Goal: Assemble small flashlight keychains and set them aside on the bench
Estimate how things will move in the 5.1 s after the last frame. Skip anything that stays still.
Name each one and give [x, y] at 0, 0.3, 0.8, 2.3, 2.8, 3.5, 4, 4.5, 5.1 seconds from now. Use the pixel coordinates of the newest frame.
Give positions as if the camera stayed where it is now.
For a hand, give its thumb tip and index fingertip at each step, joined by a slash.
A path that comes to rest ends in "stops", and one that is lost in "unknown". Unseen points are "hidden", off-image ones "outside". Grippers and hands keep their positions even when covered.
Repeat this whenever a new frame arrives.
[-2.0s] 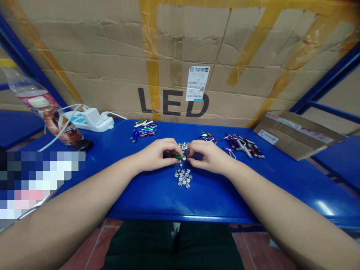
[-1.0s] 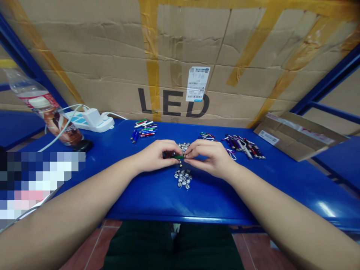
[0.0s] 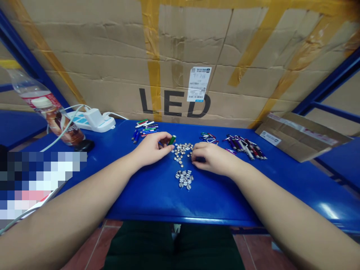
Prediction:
green flashlight: [172, 141] [172, 142] [174, 142] [175, 144] [175, 145] [174, 146] [178, 152] stops
left hand: [175, 146]/[173, 142] [175, 147]/[173, 143] [176, 149]/[174, 145] [176, 150]/[175, 147] [176, 151]/[176, 148] [175, 152]/[176, 149] [178, 159]/[180, 154] stops
right hand: [193, 162]/[193, 164] [187, 158]/[183, 158] [190, 148]/[186, 149] [191, 142]/[190, 145] [192, 157]/[191, 158] [190, 167]/[189, 169] [188, 152]/[188, 153] [186, 156]/[183, 158] [196, 162]/[192, 163]

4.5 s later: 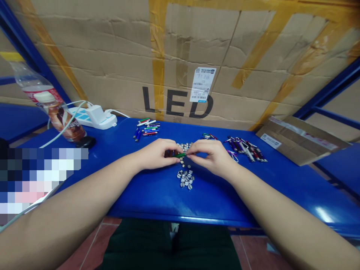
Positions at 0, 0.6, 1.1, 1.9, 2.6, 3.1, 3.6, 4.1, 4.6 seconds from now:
left hand: [180, 161]/[184, 157] [180, 159]/[183, 155] [180, 160]/[183, 156] [180, 162]/[183, 158] [180, 160]/[184, 157] [184, 157]/[188, 158] [187, 153]/[180, 164] [185, 154]/[183, 158] [186, 155]/[184, 159]
right hand: [188, 156]/[186, 157] [198, 162]/[194, 163] [196, 159]/[200, 162] [190, 158]/[188, 157] [193, 162]/[189, 162] [192, 154]/[191, 155] [191, 157]/[191, 160] [187, 155]/[190, 153] [186, 153]/[194, 162]

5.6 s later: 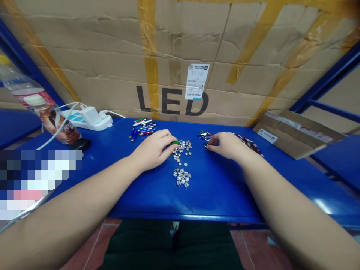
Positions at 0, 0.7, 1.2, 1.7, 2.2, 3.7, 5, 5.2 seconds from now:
green flashlight: [175, 143] [178, 143] [179, 144] [180, 143] [193, 145] [223, 138] [226, 140] [227, 140]
green carabiner clip: [208, 145] [188, 139] [187, 138] [190, 143] [210, 133] [220, 135] stops
red flashlight: [145, 134] [145, 134] [145, 134] [145, 134] [145, 134] [145, 134] [153, 138] [166, 141]
left hand: [177, 145]/[178, 144] [180, 145]/[180, 149] [181, 145]/[179, 152] [180, 145]/[177, 151] [180, 152]/[182, 148] [176, 152]/[178, 152] [153, 141]/[152, 139] [169, 144]/[167, 140]
right hand: [209, 147]/[210, 148] [187, 144]/[190, 135] [184, 147]/[189, 137] [185, 148]/[184, 141] [202, 134]/[203, 133] [224, 139]/[223, 139] [211, 143]/[211, 143] [194, 154]/[191, 154]

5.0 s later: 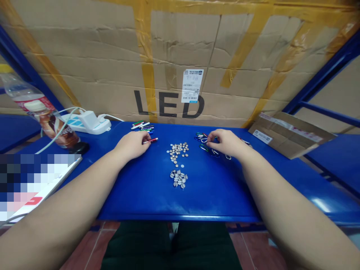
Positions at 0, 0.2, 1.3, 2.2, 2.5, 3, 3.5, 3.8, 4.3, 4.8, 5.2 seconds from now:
red flashlight: [151, 140] [164, 144] [169, 154] stops
left hand: [151, 143]/[150, 142] [166, 146]/[165, 142] [174, 160]/[179, 149] [170, 157]/[177, 154] [169, 156]/[175, 155] [170, 157]/[174, 154] [171, 159]/[175, 156] stops
right hand: [208, 144]/[208, 145] [191, 155]/[188, 155] [179, 156]/[184, 158] [184, 153]/[185, 154] [187, 154]/[185, 155] [188, 160]/[186, 162] [185, 154]/[186, 155] [182, 156]/[183, 159] [180, 158]/[181, 163] [180, 161]/[180, 164] [180, 159]/[176, 159]

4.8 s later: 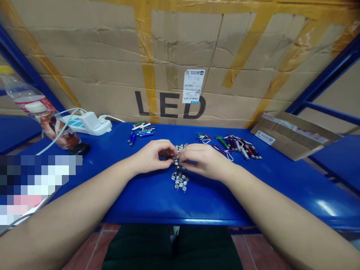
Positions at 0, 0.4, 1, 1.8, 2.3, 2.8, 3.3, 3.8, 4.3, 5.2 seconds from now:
red flashlight: [169, 155] [170, 155] [170, 153] [170, 156] [169, 156] [169, 155] [166, 153] [163, 148] [160, 147] [165, 152]
left hand: [173, 161]/[176, 157] [173, 162]/[177, 158] [170, 158]/[174, 157] [169, 160]/[173, 157] [170, 162]/[174, 159] [172, 163]/[175, 158] [172, 164]/[173, 154] [171, 156]/[172, 145] [167, 154]/[168, 145] [166, 155]/[170, 153]
right hand: [181, 162]/[181, 166] [182, 161]/[177, 160] [188, 166]/[183, 166] [222, 230]/[215, 218] [204, 183]/[200, 185] [179, 159]/[175, 160] [181, 162]/[171, 157] [185, 160]/[176, 160] [185, 163]/[175, 165] [189, 159]/[184, 160]

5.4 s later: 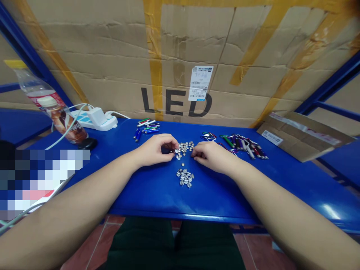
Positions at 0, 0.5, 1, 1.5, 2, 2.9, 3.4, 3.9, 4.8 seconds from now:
red flashlight: [173, 150] [174, 151] [173, 150] [174, 149] [173, 148] [179, 148] [183, 150] [184, 153] [185, 149]
small flashlight end cap: hidden hidden hidden hidden [190, 174] [195, 150] [188, 150] [188, 153] [188, 149]
left hand: [173, 154]/[177, 152] [178, 157]/[182, 153] [179, 157]/[182, 152] [178, 155]/[184, 147] [178, 154]/[182, 145] [181, 151]/[185, 148] [185, 152]/[187, 152] [189, 151]/[181, 160] [185, 150]/[186, 152]
right hand: [197, 156]/[193, 159] [185, 153]/[185, 155] [185, 157]/[180, 155] [221, 143]/[218, 143] [196, 177]/[191, 176] [195, 155]/[194, 154] [189, 151]/[188, 150] [188, 154]/[190, 157] [189, 152]/[187, 152]

